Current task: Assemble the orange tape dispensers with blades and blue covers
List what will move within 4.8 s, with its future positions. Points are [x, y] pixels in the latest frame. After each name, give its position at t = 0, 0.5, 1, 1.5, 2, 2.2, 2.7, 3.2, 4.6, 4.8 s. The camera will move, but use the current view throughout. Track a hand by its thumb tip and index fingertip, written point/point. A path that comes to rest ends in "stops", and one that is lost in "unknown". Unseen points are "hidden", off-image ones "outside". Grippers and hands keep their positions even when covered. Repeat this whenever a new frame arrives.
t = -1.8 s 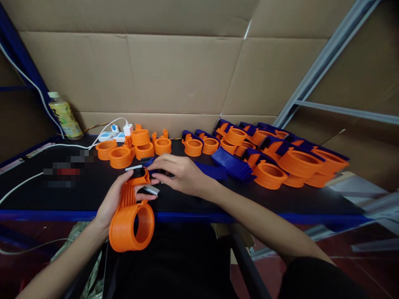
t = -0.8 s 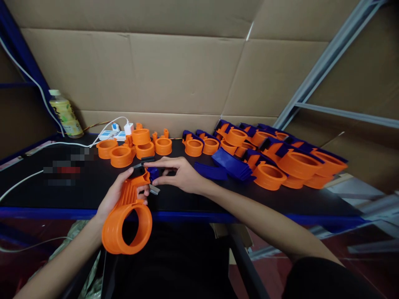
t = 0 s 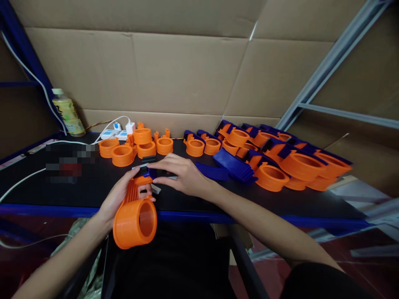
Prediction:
orange tape dispenser: [135, 213] [139, 215] [146, 218] [144, 210] [144, 195] [142, 201] [156, 201] [161, 190] [140, 199] [138, 203]
flat blue cover: [213, 172] [213, 172] [213, 172] [213, 172] [213, 172] [213, 172] [211, 172] [178, 146] [170, 193] [170, 198]
small blue end cap: [150, 174] [149, 175] [152, 171] [141, 171] [113, 181] [100, 186] [119, 183] [126, 180] [128, 219] [126, 227]
left hand: [141, 169]/[148, 179] [148, 180]/[147, 176] [128, 182]/[138, 171] [126, 181]/[129, 168] [84, 177]/[129, 157] [82, 184]/[132, 164] [124, 182]/[143, 170] [138, 178]/[149, 167] [152, 212]/[133, 177] [152, 221]/[133, 183]
right hand: [157, 182]/[148, 167] [156, 184]/[148, 171] [158, 182]/[148, 171] [155, 218]/[145, 201] [160, 179]/[155, 186] [190, 159]/[191, 161] [207, 163]/[206, 161] [184, 144]/[177, 138] [156, 185]/[155, 178] [157, 190]/[158, 182]

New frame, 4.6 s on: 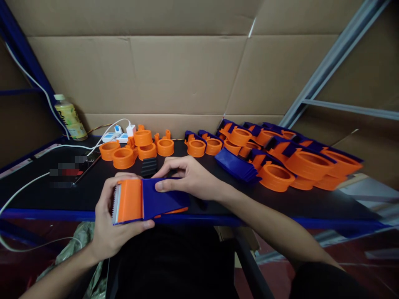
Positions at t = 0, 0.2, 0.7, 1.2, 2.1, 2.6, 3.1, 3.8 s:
orange tape dispenser: [140, 202] [138, 206] [142, 212] [142, 215] [142, 209] [140, 216] [151, 190] [214, 135]
flat blue cover: [165, 199] [165, 203] [168, 208] [168, 212] [162, 202] [153, 212] [148, 176] [211, 124]
small blue end cap: [128, 223] [125, 232] [128, 237] [127, 240] [133, 235] [135, 249] [117, 195] hidden
left hand: [152, 215]/[133, 181] [153, 225]/[132, 186] [154, 232]/[140, 189] [153, 236]/[142, 191] [159, 227]/[143, 186] [160, 231]/[146, 210] [132, 188]/[128, 168] [155, 192]/[162, 184]
right hand: [156, 188]/[154, 181] [157, 193]/[158, 185] [163, 200]/[162, 190] [165, 202]/[162, 191] [161, 189]/[163, 187] [166, 200]/[161, 200] [172, 196]/[151, 187] [217, 127]/[219, 123]

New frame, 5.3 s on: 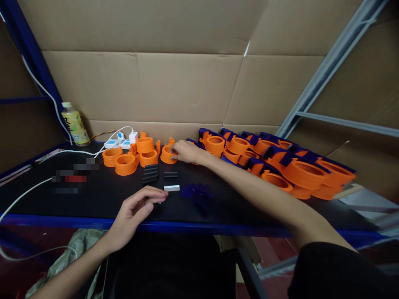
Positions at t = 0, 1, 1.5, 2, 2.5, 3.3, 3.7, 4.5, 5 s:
orange tape dispenser: [168, 153] [129, 215] [132, 218] [134, 219] [141, 221] [144, 212] [153, 216] [132, 218] [138, 222]
small blue end cap: hidden hidden hidden hidden hidden hidden hidden [187, 186] [158, 183]
serrated metal blade: [172, 188] [170, 189] [168, 189] [167, 178] [162, 177] [146, 171] [148, 172] [137, 171] [139, 173]
black plastic roller: [171, 174] [171, 174] [171, 174] hidden hidden [168, 173] [158, 176] [137, 177] [141, 178]
left hand: [153, 200]/[164, 195] [130, 174]/[153, 186] [134, 176]/[154, 189] [138, 178]/[155, 187] [150, 185]/[157, 185] [144, 179]/[152, 175] [151, 183]/[150, 178] [134, 173]/[149, 180] [146, 182]/[152, 178]
right hand: [174, 157]/[174, 154] [173, 191]/[173, 188] [172, 193]/[168, 189] [166, 182]/[168, 177] [162, 180]/[167, 179] [176, 173]/[172, 168] [162, 179]/[161, 172] [188, 196]/[179, 185] [164, 185]/[156, 180]

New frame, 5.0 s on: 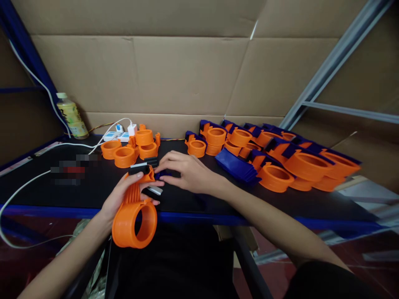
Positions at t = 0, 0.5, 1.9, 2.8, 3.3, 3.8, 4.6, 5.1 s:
orange tape dispenser: [135, 213] [130, 208] [141, 218] [149, 187] [154, 203] [156, 200] [161, 189] [163, 192]
flat blue cover: hidden hidden [236, 161] [236, 161] [236, 161] [235, 160] [163, 161] [155, 168]
small blue end cap: [158, 175] [153, 169] [152, 177] [130, 180] [115, 182] [121, 178] [129, 178] [131, 180]
left hand: [146, 174]/[152, 170] [138, 169]/[141, 163] [150, 182]/[153, 179] [103, 172]/[137, 156] [112, 183]/[139, 167] [124, 177]/[142, 166] [140, 178]/[139, 171] [146, 180]/[142, 172]
right hand: [164, 176]/[156, 172] [162, 181]/[151, 162] [160, 186]/[149, 170] [162, 179]/[156, 179] unknown

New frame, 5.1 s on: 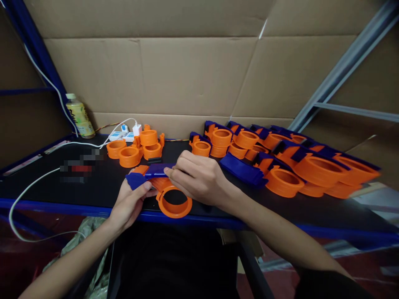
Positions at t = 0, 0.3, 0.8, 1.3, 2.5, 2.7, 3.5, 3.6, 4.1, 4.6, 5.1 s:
orange tape dispenser: [167, 194] [167, 195] [143, 206] [147, 217] [200, 134] [202, 136] stops
orange tape dispenser: [148, 137] [148, 137] [148, 137] [148, 137] [148, 137] [148, 137] [148, 137] [148, 137] [147, 114] [137, 185] [133, 185]
flat blue cover: [160, 170] [159, 171] [171, 203] [175, 213] [199, 118] [203, 122] [203, 125] stops
small blue end cap: [135, 180] [136, 180] [130, 231] [133, 244] [190, 117] hidden hidden hidden hidden hidden hidden
serrated metal blade: hidden hidden [124, 209] [127, 219] hidden hidden hidden hidden hidden hidden hidden
bunch of small blue end caps: [205, 188] [205, 188] [205, 188] [205, 188] [205, 188] [205, 188] [205, 188] [205, 188] [205, 188] [200, 185] [195, 181]
left hand: [150, 180]/[146, 173] [149, 179]/[146, 172] [158, 226]/[141, 186] [160, 238]/[149, 191] [152, 180]/[159, 166] [155, 184]/[164, 174] [156, 185]/[164, 183] [155, 185]/[164, 183] [142, 174]/[153, 163] [126, 169]/[142, 159] [124, 167]/[140, 157]
right hand: [172, 171]/[179, 179] [170, 175]/[172, 179] [162, 195]/[164, 188] [168, 200]/[169, 192] [206, 124]/[208, 125] [211, 127]/[214, 128] [186, 126]/[186, 126] [166, 135]/[162, 130] [154, 131]/[154, 129] [178, 199]/[168, 193] [192, 189]/[190, 177]

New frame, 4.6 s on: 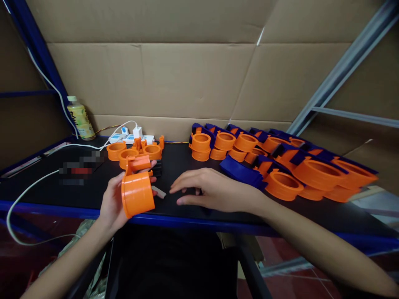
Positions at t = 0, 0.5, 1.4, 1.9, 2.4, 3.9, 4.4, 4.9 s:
orange tape dispenser: [137, 188] [133, 188] [132, 198] [132, 200] [135, 202] [139, 204] [137, 205] [141, 207]
stack of metal blades: [159, 192] [159, 192] [159, 193] [169, 186] stops
serrated metal blade: hidden hidden hidden hidden hidden hidden [173, 247] [176, 162]
bunch of small blue end caps: [199, 188] [195, 184] [185, 171] stops
left hand: [126, 172]/[142, 162] [124, 170]/[140, 160] [126, 175]/[148, 164] [128, 172]/[153, 168] [130, 173]/[155, 170] [132, 176]/[151, 170] [134, 176]/[153, 171] [138, 179]/[154, 174]
right hand: [178, 203]/[168, 196] [191, 192]/[189, 180] [156, 202]/[155, 192] [171, 187]/[168, 186] [172, 181]/[169, 183] outside/[149, 291] [178, 246]/[174, 245] [170, 161]/[169, 163]

